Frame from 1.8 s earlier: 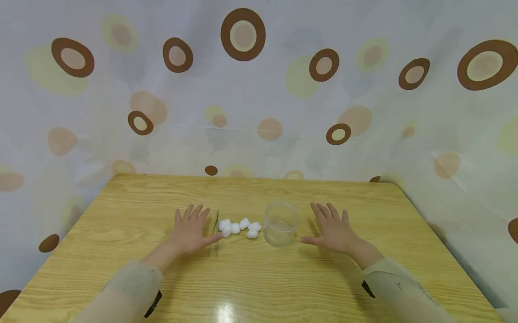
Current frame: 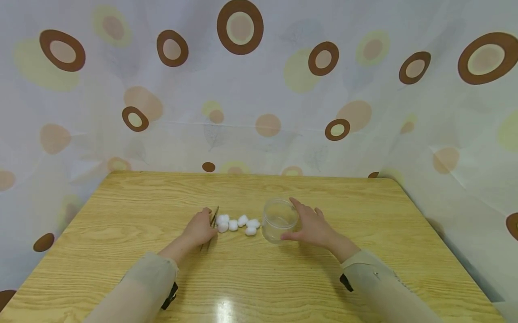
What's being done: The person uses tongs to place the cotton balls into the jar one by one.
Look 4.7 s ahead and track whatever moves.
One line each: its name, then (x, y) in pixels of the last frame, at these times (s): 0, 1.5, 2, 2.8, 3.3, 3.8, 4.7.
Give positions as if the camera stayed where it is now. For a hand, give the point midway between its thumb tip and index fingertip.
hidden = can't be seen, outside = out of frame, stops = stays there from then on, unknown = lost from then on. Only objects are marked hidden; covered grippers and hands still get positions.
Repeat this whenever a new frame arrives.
metal tweezers: (210, 226) (201, 212) (197, 199) (204, 199) (205, 200) (201, 199) (205, 184)
white cotton ball: (223, 219) (223, 219) (223, 219) (223, 219) (223, 219) (222, 217) (231, 200)
left hand: (220, 218) (210, 207) (207, 196) (214, 196) (215, 198) (211, 196) (217, 182)

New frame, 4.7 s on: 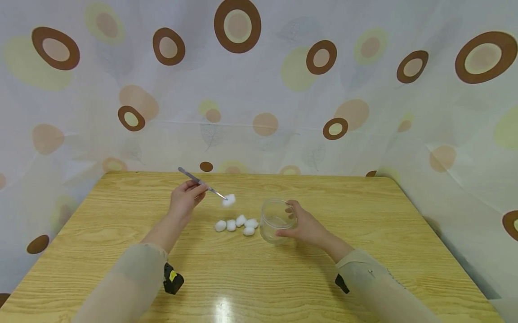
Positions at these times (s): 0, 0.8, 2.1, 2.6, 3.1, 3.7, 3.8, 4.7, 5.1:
metal tweezers: (202, 184) (226, 176) (252, 178) (257, 183) (246, 179) (220, 186) (217, 187) (199, 200) (201, 206)
white cotton ball: (229, 200) (253, 193) (276, 198) (279, 208) (279, 227) stops
left hand: (214, 182) (236, 174) (260, 176) (264, 180) (256, 178) (230, 183) (227, 185) (209, 197) (211, 202)

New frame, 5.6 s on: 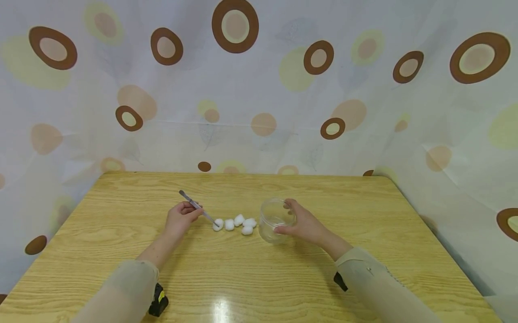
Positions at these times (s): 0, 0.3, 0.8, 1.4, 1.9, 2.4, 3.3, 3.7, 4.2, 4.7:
metal tweezers: (199, 208) (198, 208) (198, 202) (205, 190) (219, 183) (239, 177) (255, 179) (258, 181) (254, 182) (245, 181)
white cotton ball: (218, 224) (218, 224) (219, 217) (228, 204) (242, 197) (263, 193) (277, 197) (279, 198) (270, 218) (270, 218)
left hand: (209, 204) (208, 204) (208, 198) (215, 187) (228, 180) (247, 175) (263, 177) (264, 178) (262, 178) (253, 179)

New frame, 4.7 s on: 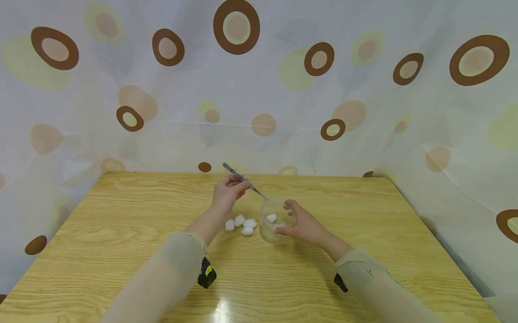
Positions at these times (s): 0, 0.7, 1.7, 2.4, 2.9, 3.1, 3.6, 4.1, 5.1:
metal tweezers: (245, 181) (227, 188) (210, 204) (210, 208) (209, 206) (207, 204) (205, 201) (209, 207) (203, 209)
white cotton ball: (230, 225) (230, 225) (230, 225) (231, 224) (230, 221) (230, 220) (219, 227) stops
left hand: (254, 179) (236, 185) (218, 200) (219, 204) (217, 202) (216, 199) (214, 199) (219, 204) (213, 206)

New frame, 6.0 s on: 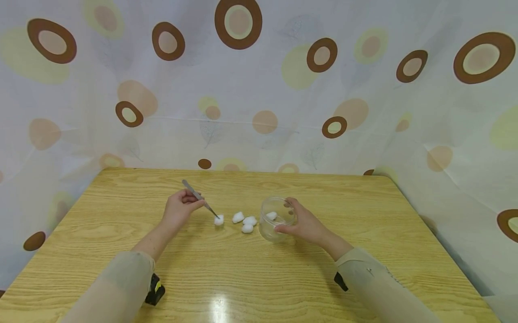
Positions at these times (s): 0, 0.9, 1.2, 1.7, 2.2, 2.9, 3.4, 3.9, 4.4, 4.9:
metal tweezers: (201, 199) (210, 185) (215, 182) (226, 176) (236, 172) (252, 173) (255, 174) (254, 175) (237, 178) (222, 184)
white cotton ball: (219, 220) (233, 204) (239, 200) (251, 193) (262, 190) (278, 192) (280, 193) (268, 220) stops
left hand: (210, 197) (220, 183) (223, 180) (235, 174) (245, 170) (261, 171) (263, 173) (261, 173) (245, 175) (232, 182)

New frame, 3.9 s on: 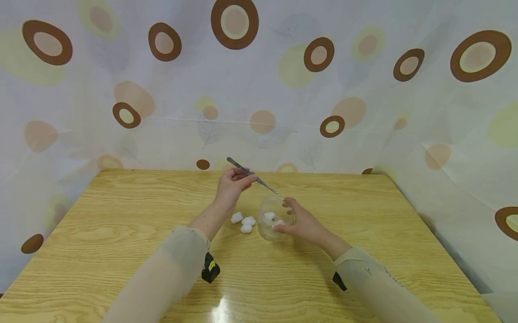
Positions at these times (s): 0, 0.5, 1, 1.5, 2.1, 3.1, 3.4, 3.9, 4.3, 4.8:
metal tweezers: (252, 175) (235, 178) (220, 184) (217, 193) (215, 196) (217, 201) (215, 201) (213, 197) (210, 192) (211, 185)
white cotton ball: (236, 218) (236, 218) (236, 218) (236, 218) (236, 218) (236, 218) (236, 218) (235, 213) (234, 208) (238, 201)
left hand: (259, 173) (243, 176) (230, 182) (225, 190) (224, 195) (226, 199) (224, 199) (222, 194) (219, 190) (221, 184)

